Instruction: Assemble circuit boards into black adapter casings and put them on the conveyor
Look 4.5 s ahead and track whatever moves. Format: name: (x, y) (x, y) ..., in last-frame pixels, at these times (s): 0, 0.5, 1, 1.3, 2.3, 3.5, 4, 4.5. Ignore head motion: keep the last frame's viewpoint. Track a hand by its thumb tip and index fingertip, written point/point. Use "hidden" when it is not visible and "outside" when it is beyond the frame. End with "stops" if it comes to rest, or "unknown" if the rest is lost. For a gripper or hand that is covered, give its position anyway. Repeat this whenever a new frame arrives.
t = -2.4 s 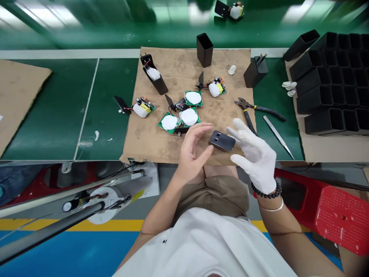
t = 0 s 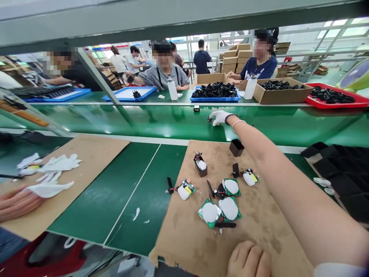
black adapter casing: (236, 148) (236, 148) (248, 178) (257, 199) (265, 242) (252, 237) (254, 252) (256, 268)
circuit board with black plug cap: hidden (263, 212) (311, 246) outside hidden outside outside outside
right hand: (208, 122)/(209, 119) (265, 218)/(261, 213) (297, 232)/(289, 215) outside/(352, 247) unknown

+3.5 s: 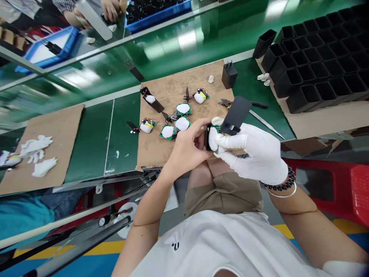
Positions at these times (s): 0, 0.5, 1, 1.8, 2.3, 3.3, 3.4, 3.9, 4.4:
black adapter casing: (210, 138) (215, 146) (220, 154) (230, 130) (235, 121) (229, 130) (231, 124) (222, 128) (222, 129)
circuit board with black plug cap: (215, 138) (223, 135) (224, 150) hidden hidden hidden hidden hidden hidden
right hand: (218, 146)/(210, 145) (225, 147)/(221, 124) (240, 155)/(236, 135) (227, 130)/(223, 126) (236, 128)/(232, 118) (231, 135)/(226, 131) (234, 130)/(229, 126) (227, 137)/(223, 126) (228, 136)/(222, 129)

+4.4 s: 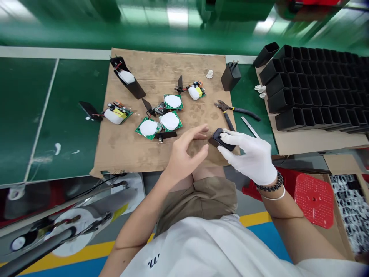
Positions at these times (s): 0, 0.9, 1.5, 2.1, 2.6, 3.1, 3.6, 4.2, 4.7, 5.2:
black adapter casing: (221, 140) (228, 130) hidden hidden hidden hidden hidden hidden hidden hidden
black power adapter with prongs: (231, 77) (231, 77) (231, 77) (231, 77) (246, 89) (256, 87) (229, 75) stops
row of black casings: hidden hidden hidden hidden hidden hidden hidden (312, 118) (312, 118) (300, 118)
left hand: (206, 145)/(210, 126) (194, 133)/(194, 129) (196, 138)/(202, 135) (197, 137)/(201, 133) (200, 141)/(204, 138) (203, 141)/(206, 138) (203, 141)/(206, 139) (205, 145)/(207, 142) stops
right hand: (224, 146)/(219, 137) (232, 133)/(214, 137) (228, 28)/outside (220, 39)/(221, 24) (249, 91)/(247, 77) (261, 87)/(245, 75) (224, 80)/(226, 54) (307, 121)/(327, 104) (299, 120)/(341, 96) (292, 118)/(320, 95)

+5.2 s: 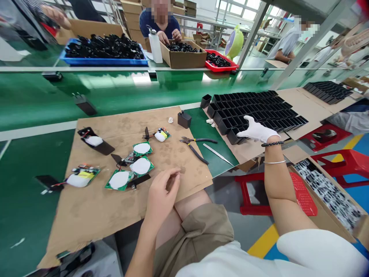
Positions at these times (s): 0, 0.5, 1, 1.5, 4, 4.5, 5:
row of black casings: (242, 133) (178, 129) (128, 124) (125, 124) stops
black adapter casing: hidden hidden hidden (163, 131) (155, 215) (154, 211) (152, 207)
circuit board with black plug cap: (161, 135) (161, 135) (161, 135) (161, 135) (176, 204) (172, 202) (168, 200)
left hand: (178, 175)/(181, 173) (177, 175)/(182, 172) (178, 175)/(183, 172) (167, 173)/(143, 161) (182, 226)/(165, 185) (179, 221)/(165, 180) (171, 218)/(160, 180)
right hand: (236, 135)/(246, 116) (181, 136)/(174, 97) (114, 121)/(123, 103) (169, 134)/(153, 119) (184, 216)/(170, 211) unknown

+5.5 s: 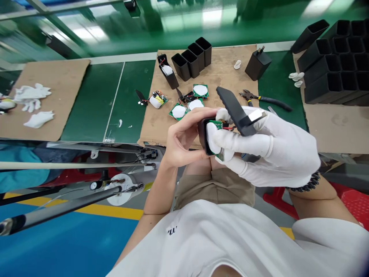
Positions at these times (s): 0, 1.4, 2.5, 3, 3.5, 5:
black adapter casing: (205, 136) (204, 114) (216, 118) (220, 116) (228, 115) (236, 75)
left hand: (216, 159)/(216, 114) (232, 131)/(227, 111) (216, 133)/(217, 117) (226, 129)/(231, 121) (212, 131)/(214, 117) (217, 116)/(218, 118)
right hand: (213, 149)/(207, 145) (232, 124)/(232, 114) (228, 135)/(224, 126) (229, 134)/(224, 128) (234, 131)/(229, 127) (257, 98)/(247, 100)

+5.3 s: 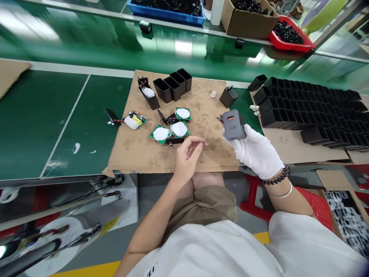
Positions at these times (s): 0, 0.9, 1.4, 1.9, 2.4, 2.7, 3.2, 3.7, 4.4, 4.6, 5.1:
black adapter casing: (233, 125) (218, 29) (213, 58) (150, 58) stops
black adapter casing: (185, 79) (185, 79) (185, 79) (197, 84) (179, 175) (171, 181) (185, 176) (192, 178) (196, 177) (195, 173) (188, 172)
circuit board with black plug cap: (183, 114) (183, 114) (183, 114) (183, 114) (183, 114) (193, 106) (205, 112) (210, 110) (209, 111) (207, 109) (231, 134)
left hand: (204, 142)/(203, 143) (203, 141)/(207, 144) (203, 142)/(208, 144) (182, 163)/(182, 156) (194, 189)/(184, 174) (187, 190)/(174, 171) (191, 187)/(193, 165) (198, 188)/(198, 165) (205, 187)/(200, 164) (210, 190)/(198, 158) (214, 189)/(193, 147)
right hand: (241, 125)/(228, 125) (234, 43)/(251, 31) (214, 69)/(212, 48) (203, 96)/(191, 77) (188, 137)/(166, 118) (187, 115)/(184, 111) (203, 118)/(201, 108) (203, 117)/(210, 109) (201, 123)/(201, 114) (206, 118)/(204, 113) (232, 147)/(236, 117)

